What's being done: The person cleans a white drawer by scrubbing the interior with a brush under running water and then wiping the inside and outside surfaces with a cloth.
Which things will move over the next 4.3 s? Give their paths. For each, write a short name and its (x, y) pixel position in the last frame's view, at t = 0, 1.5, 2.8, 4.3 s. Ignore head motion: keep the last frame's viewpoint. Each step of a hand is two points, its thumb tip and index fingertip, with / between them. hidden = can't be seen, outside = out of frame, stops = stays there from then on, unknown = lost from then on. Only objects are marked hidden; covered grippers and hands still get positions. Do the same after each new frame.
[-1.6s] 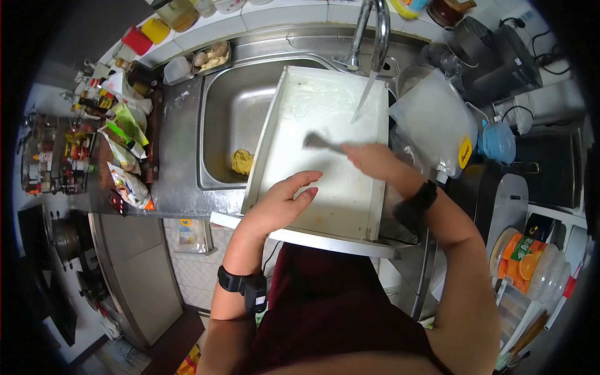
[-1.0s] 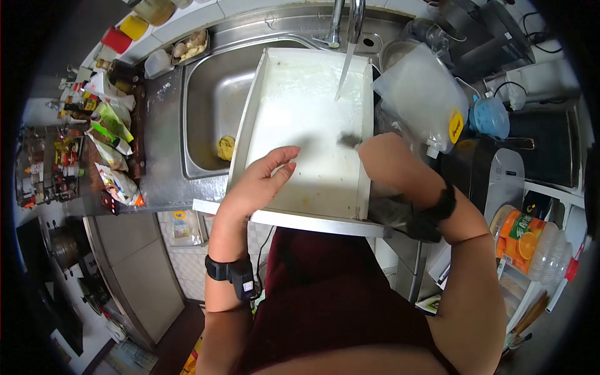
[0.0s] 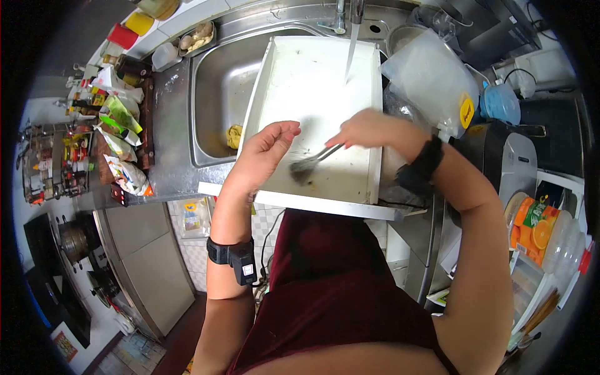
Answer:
metal-handled scrub brush: (321, 157) (307, 103) (331, 162) (316, 92)
left hand: (292, 136)/(298, 128) (280, 86)/(282, 79) (287, 97)/(288, 90) (287, 98)/(287, 90)
right hand: (348, 144)/(331, 144) (328, 105)/(311, 100) (351, 138)/(333, 150) (335, 97)/(324, 95)

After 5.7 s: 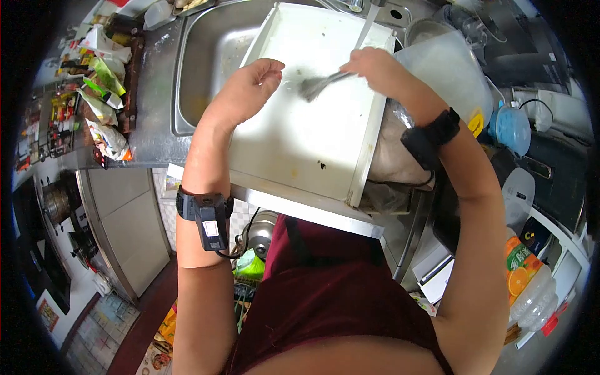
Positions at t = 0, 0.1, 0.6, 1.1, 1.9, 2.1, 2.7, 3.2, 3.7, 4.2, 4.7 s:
metal-handled scrub brush: (332, 79) (323, 113) (343, 97) (370, 87) (372, 139) (376, 123) (371, 102) (369, 115) (351, 110) (354, 115) (326, 87)
left hand: (276, 78)/(279, 68) (277, 78)/(280, 67) (278, 77)/(280, 68) (283, 80)/(284, 71) (290, 87)/(292, 77) (293, 86)/(295, 76) (297, 96)/(298, 84) (294, 91)/(296, 81) (290, 88)/(292, 79) stops
right hand: (363, 71)/(344, 68) (353, 98)/(329, 101) (362, 79)/(350, 85) (384, 68)/(379, 73) (389, 132)/(394, 122) (389, 127)/(398, 116) (387, 106)/(390, 101) (382, 110)/(388, 100) (361, 109)/(366, 96) (368, 116)/(374, 101) (342, 98)/(335, 96)

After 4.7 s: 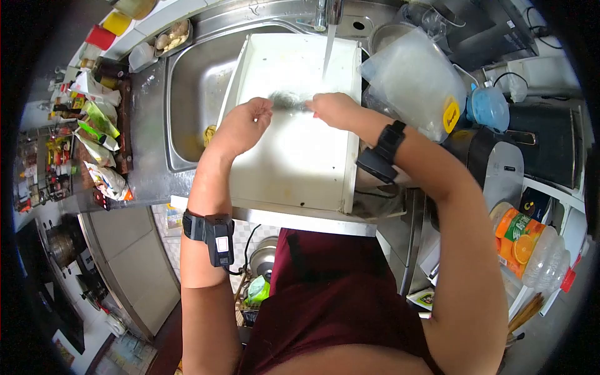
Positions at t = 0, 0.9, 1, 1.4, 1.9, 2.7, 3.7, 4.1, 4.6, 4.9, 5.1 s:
metal-handled scrub brush: (304, 107) (316, 86) (302, 115) (342, 150) (341, 131) (324, 62) (338, 145) (335, 171) (316, 75) (312, 85) (306, 144)
right hand: (320, 114)/(313, 114) (333, 94)/(329, 89) (321, 119)/(312, 116) (347, 131)/(346, 135) (341, 110)/(343, 110) (340, 76)/(338, 72) (343, 127)/(340, 133) (342, 153)/(338, 157) (336, 72)/(331, 70) (331, 90)/(322, 85) (330, 134)/(313, 136)

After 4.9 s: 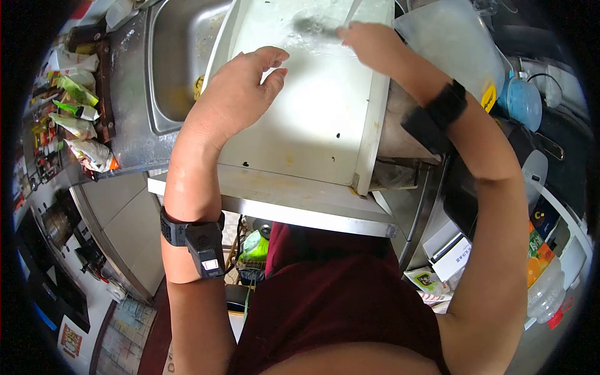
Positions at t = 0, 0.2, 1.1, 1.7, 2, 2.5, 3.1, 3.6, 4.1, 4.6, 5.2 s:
metal-handled scrub brush: (330, 32) (319, 106) (295, 56) (354, 118) (279, 146) (339, 17) (287, 19) (268, 71) outside (392, 8) outside
left hand: (277, 73)/(281, 58) (278, 72)/(281, 57) (270, 67)/(272, 52) (273, 64)/(272, 48) (268, 60)/(268, 46) (264, 58)/(263, 43) (266, 60)/(266, 44) (266, 54)/(264, 40) (265, 57)/(265, 42) stops
right hand: (355, 41)/(343, 34) (350, 96)/(329, 96) (321, 58)/(315, 57) (372, 99)/(362, 100) (293, 125)/(284, 129) (360, 29)/(354, 26) (310, 38)/(295, 20) (281, 79)/(266, 66) (355, 11)/outside (390, 28)/(393, 16) (337, 16)/outside

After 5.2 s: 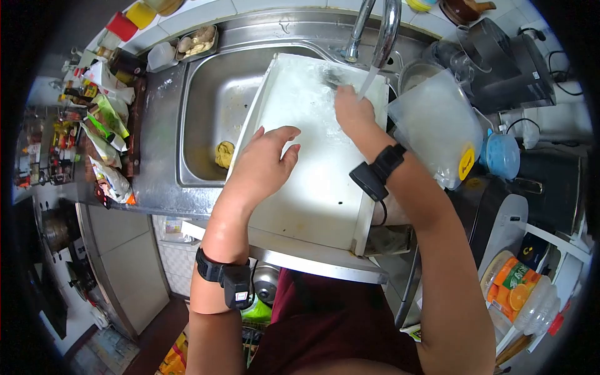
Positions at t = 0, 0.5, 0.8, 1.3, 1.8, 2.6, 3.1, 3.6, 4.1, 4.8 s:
metal-handled scrub brush: (337, 84) (288, 104) (284, 190) (277, 187) (286, 223) (265, 191) (270, 198) (274, 229) (288, 232) (331, 124)
left hand: (294, 146)/(296, 133) (294, 144)/(295, 130) (288, 140)/(287, 128) (252, 151)/(254, 138) (238, 152)/(237, 144) stops
right hand: (343, 104)/(342, 88) (303, 114)/(297, 106) (315, 188)/(297, 191) (291, 194)/(283, 184) (300, 224)/(298, 222) (260, 205)/(246, 207) (260, 215)/(251, 217) (292, 230)/(285, 230) (304, 232)/(295, 234) (313, 122)/(312, 111)

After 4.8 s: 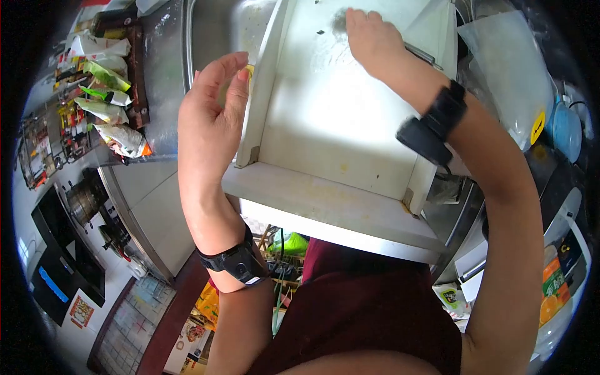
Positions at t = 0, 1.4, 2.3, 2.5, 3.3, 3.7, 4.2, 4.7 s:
metal-handled scrub brush: (384, 39) (291, 186) (379, 43) (392, 52) (327, 26) stops
yellow cloth: (249, 71) (249, 71) (249, 71) (249, 71) (245, 88) (246, 81) (211, 61) (218, 12)
left hand: (246, 72)/(244, 62) (246, 71)/(245, 62) (239, 81)/(237, 66) (201, 102)/(206, 79) (250, 90)/(253, 81) (262, 98)/(266, 95) (177, 58)/(197, 55) outside
right hand: (359, 35)/(357, 22) (318, 187)/(286, 186) (386, 51)/(374, 25) (400, 61)/(387, 32) (235, 126)/(229, 99) (236, 111)/(234, 87) (233, 84)/(247, 54) (285, 51)/(295, 12)

